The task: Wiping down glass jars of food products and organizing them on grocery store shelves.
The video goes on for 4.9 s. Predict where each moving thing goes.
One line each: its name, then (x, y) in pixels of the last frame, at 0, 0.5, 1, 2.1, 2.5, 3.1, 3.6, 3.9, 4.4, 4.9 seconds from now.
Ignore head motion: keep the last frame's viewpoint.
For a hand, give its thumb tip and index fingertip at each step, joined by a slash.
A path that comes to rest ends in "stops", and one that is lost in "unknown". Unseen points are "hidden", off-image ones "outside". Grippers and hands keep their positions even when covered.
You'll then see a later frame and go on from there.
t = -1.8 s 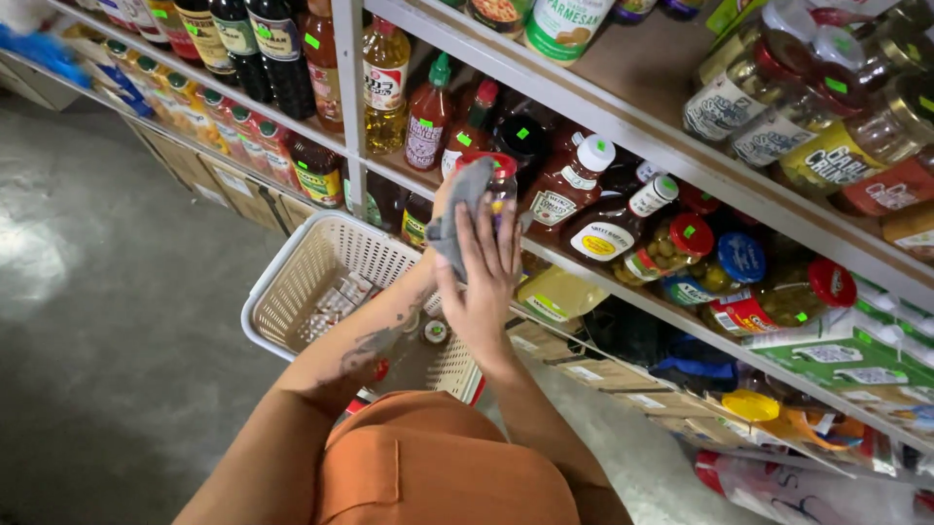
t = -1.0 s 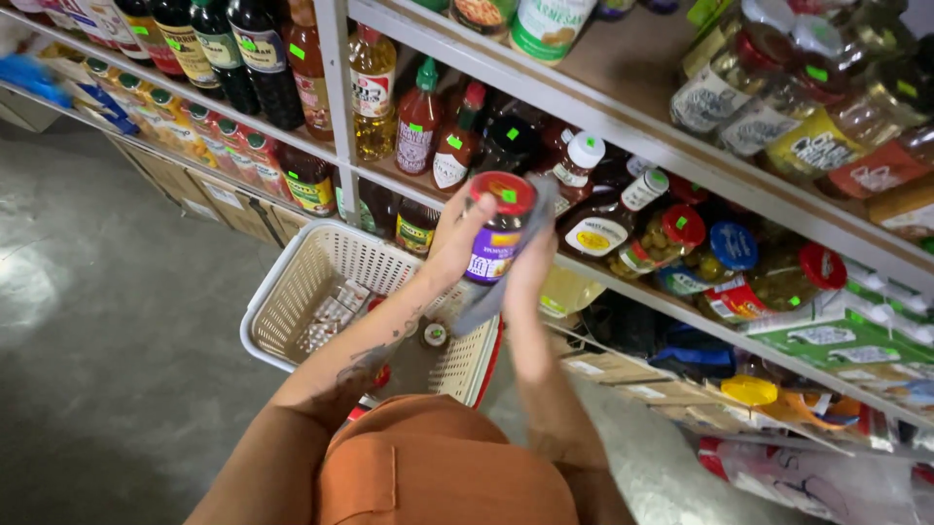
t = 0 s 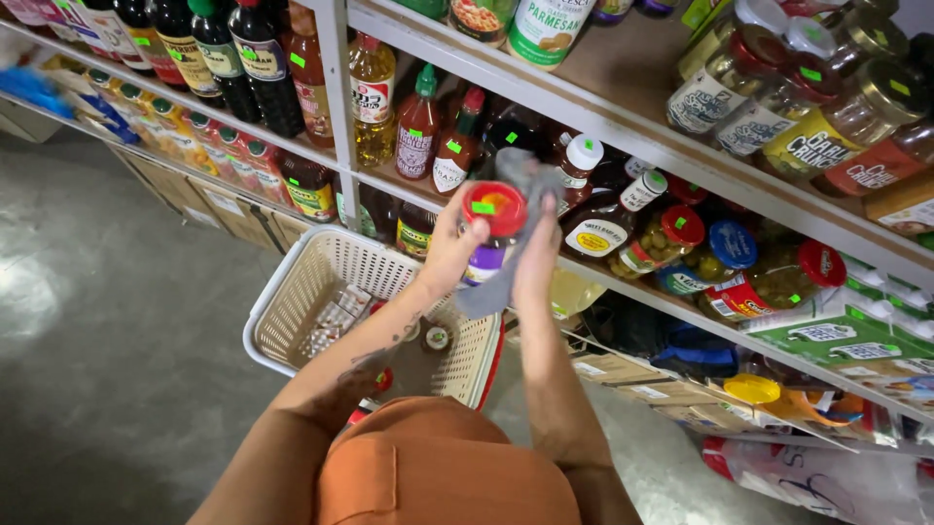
gray cleaning cloth: (518, 233) (520, 232) (519, 226) (523, 245) (507, 220) (486, 283) (546, 207) (526, 208) (553, 235) (633, 182)
red-lidded jar with purple label: (490, 232) (491, 224) (498, 192) (506, 190) (488, 218) (491, 209) (485, 205) (493, 202) (498, 183) (706, 34)
left hand: (491, 218)/(489, 185) (487, 194)/(492, 175) (517, 200)/(496, 164) (511, 203)/(480, 145) (473, 193)/(496, 175) (468, 170)/(498, 160) (478, 174)/(489, 165) (474, 163)/(496, 156) (492, 157)/(498, 139) (676, 91)/(661, 2)
right hand: (547, 205)/(541, 170) (540, 191)/(532, 164) (520, 231)/(541, 200) (554, 223)/(541, 194) (530, 193)/(536, 158) (545, 217)/(520, 189) (562, 199)/(573, 175) (546, 187)/(522, 179) (543, 229)/(562, 200) (637, 86)/(725, 47)

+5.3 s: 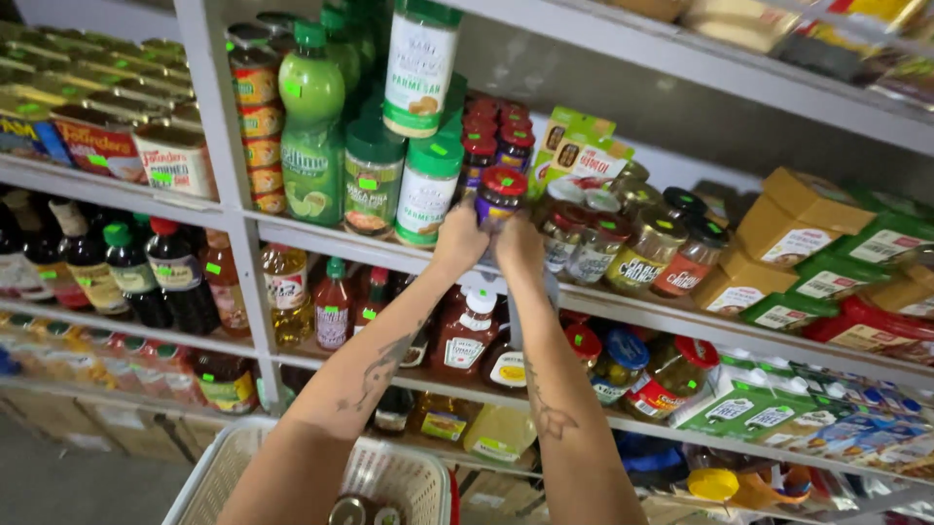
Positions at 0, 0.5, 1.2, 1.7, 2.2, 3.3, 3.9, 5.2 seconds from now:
gray cleaning cloth: (534, 299) (550, 281) (545, 278) (499, 253) hidden outside outside outside
red-lidded jar with purple label: (499, 200) (511, 174) (516, 168) (517, 169) (490, 191) stops
red-lidded jar with purple label: hidden hidden hidden hidden hidden (327, 508) (327, 508) outside
left hand: (488, 219)/(474, 193) (505, 189)/(485, 184) (497, 176)/(468, 177) (497, 175)/(470, 179) (503, 197)/(495, 188) outside outside outside/(367, 519)
right hand: (500, 227)/(511, 221) (501, 193)/(514, 199) (504, 185)/(528, 188) (501, 187)/(529, 192) (510, 203)/(517, 205) outside outside outside/(367, 519)

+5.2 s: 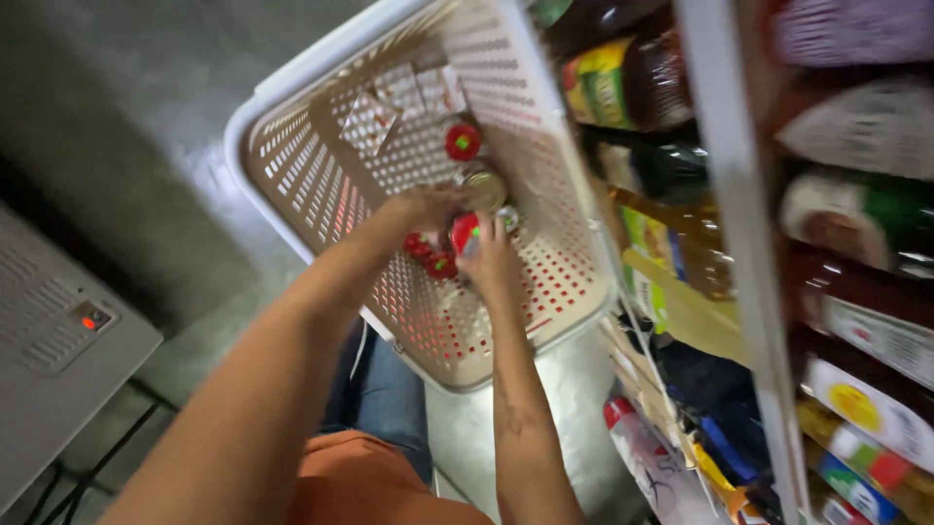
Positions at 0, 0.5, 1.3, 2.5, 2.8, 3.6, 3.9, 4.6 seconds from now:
gray cleaning cloth: (450, 241) (612, 322) (881, 379) outside outside (761, 390) (803, 374) (820, 405)
red-lidded jar with purple label: (467, 233) (598, 280) outside outside outside outside outside outside
left hand: (434, 249)/(476, 200) (569, 299)/(626, 217) outside outside outside outside outside outside
right hand: (463, 258)/(481, 210) (633, 295)/(684, 248) outside outside outside outside outside outside

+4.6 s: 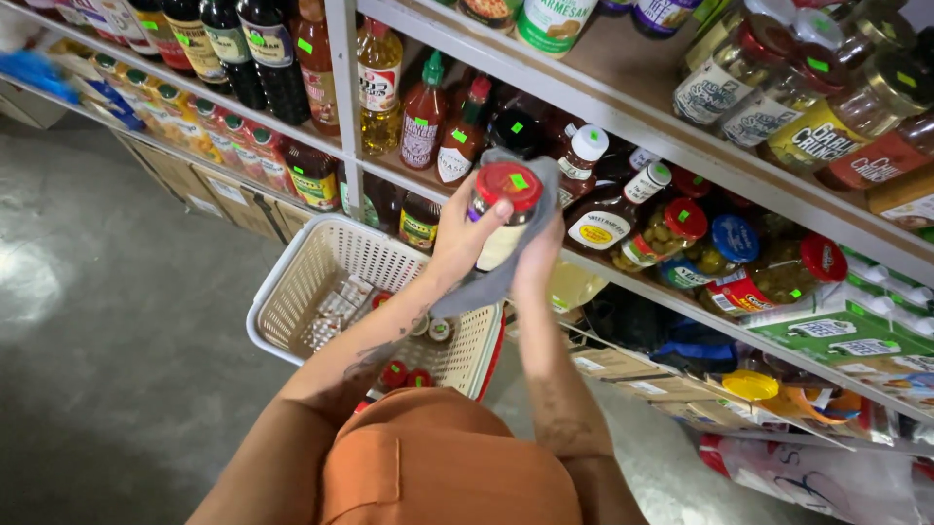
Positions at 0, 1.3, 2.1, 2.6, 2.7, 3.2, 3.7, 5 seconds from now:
gray cleaning cloth: (508, 262) (498, 205) (499, 266) (552, 281) (553, 290) (553, 296) (503, 302) (507, 302)
red-lidded jar with purple label: (502, 214) (485, 201) (494, 210) (490, 241) (490, 245) (483, 244) (478, 218) (505, 212)
left hand: (505, 206)/(499, 174) (490, 189)/(492, 169) (486, 187)/(493, 165) (489, 259)/(506, 202) (493, 267)/(510, 214) (495, 265)/(505, 209) (452, 191)/(498, 182) (493, 201)/(503, 165)
right hand: (539, 205)/(532, 189) (501, 215)/(527, 168) (539, 206)/(521, 188) (547, 214)/(537, 202) (524, 225)/(522, 204) (511, 235)/(519, 216) (504, 239)/(516, 235) (526, 220)/(528, 199)

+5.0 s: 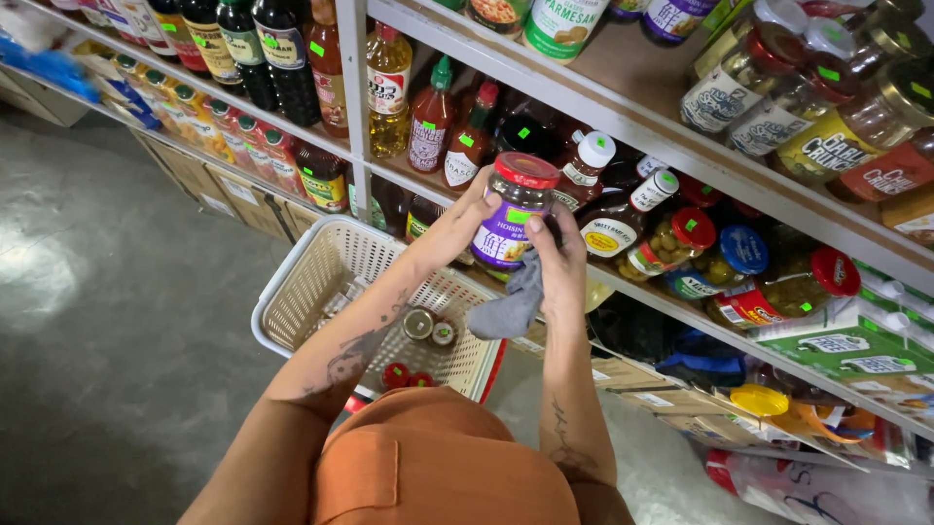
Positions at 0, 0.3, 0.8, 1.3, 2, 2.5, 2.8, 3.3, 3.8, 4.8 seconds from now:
gray cleaning cloth: (512, 302) (563, 277) (522, 219) (529, 236) (535, 240) (546, 220) (542, 214) (550, 218) (553, 251) (580, 281)
red-lidded jar with purple label: (512, 211) (503, 219) (511, 231) (515, 203) (511, 202) (509, 186) (510, 193) (527, 226) (527, 241) (617, 158)
left hand: (501, 199)/(511, 165) (519, 239)/(504, 172) (530, 268)/(510, 191) (531, 210)/(520, 167) (507, 182)/(505, 160) (483, 160)/(517, 166) (497, 168)/(515, 163) (530, 207)/(517, 181) (526, 206)/(530, 188) (600, 137)/(609, 83)
right hand: (533, 220)/(535, 200) (586, 204)/(592, 191) (537, 182)/(530, 178) (553, 220)/(561, 186) (562, 209)/(545, 198) (562, 210)/(554, 201) (549, 189)/(547, 166) (572, 174)/(553, 159) (561, 174)/(548, 171) (564, 202)/(611, 154)

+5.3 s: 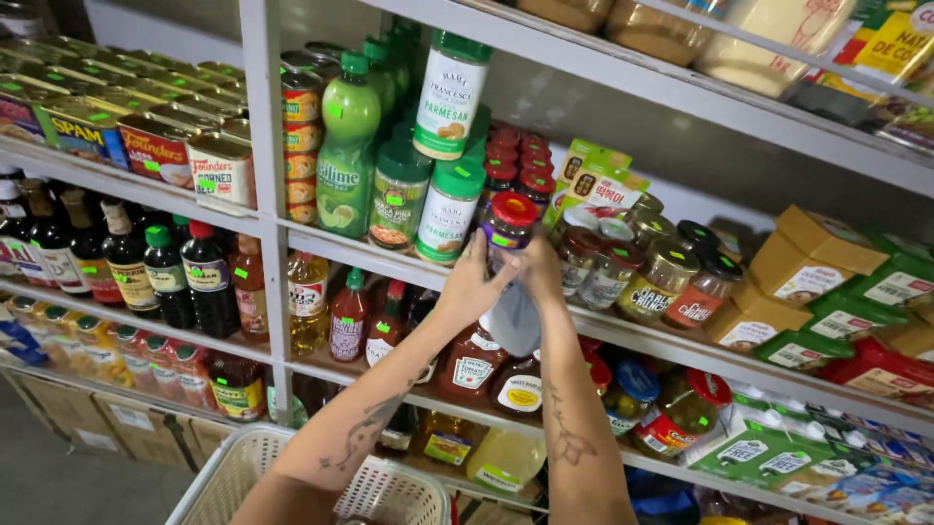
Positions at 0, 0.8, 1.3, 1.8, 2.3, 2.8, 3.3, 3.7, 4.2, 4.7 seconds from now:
gray cleaning cloth: (514, 318) (508, 321) (507, 330) (538, 329) outside outside outside (378, 493) (454, 446) (423, 375)
red-lidded jar with purple label: (508, 230) (497, 221) (498, 224) hidden hidden hidden hidden hidden hidden (445, 246)
red-lidded jar with purple label: outside outside outside outside outside outside outside (374, 514) (379, 420) (404, 359)
left hand: (517, 262)/(480, 224) (502, 276)/(475, 237) (499, 276)/(475, 236) (532, 278)/(521, 235) (375, 519)/(379, 503) outside outside outside/(370, 490) (404, 452)/(382, 402) (397, 352)/(416, 348)
right hand: (497, 247)/(509, 224) (489, 247)/(512, 241) (489, 247)/(511, 237) (458, 349)/(477, 328) outside/(389, 495) outside outside (370, 518)/(376, 466) (453, 444)/(466, 421) (402, 390)/(426, 344)

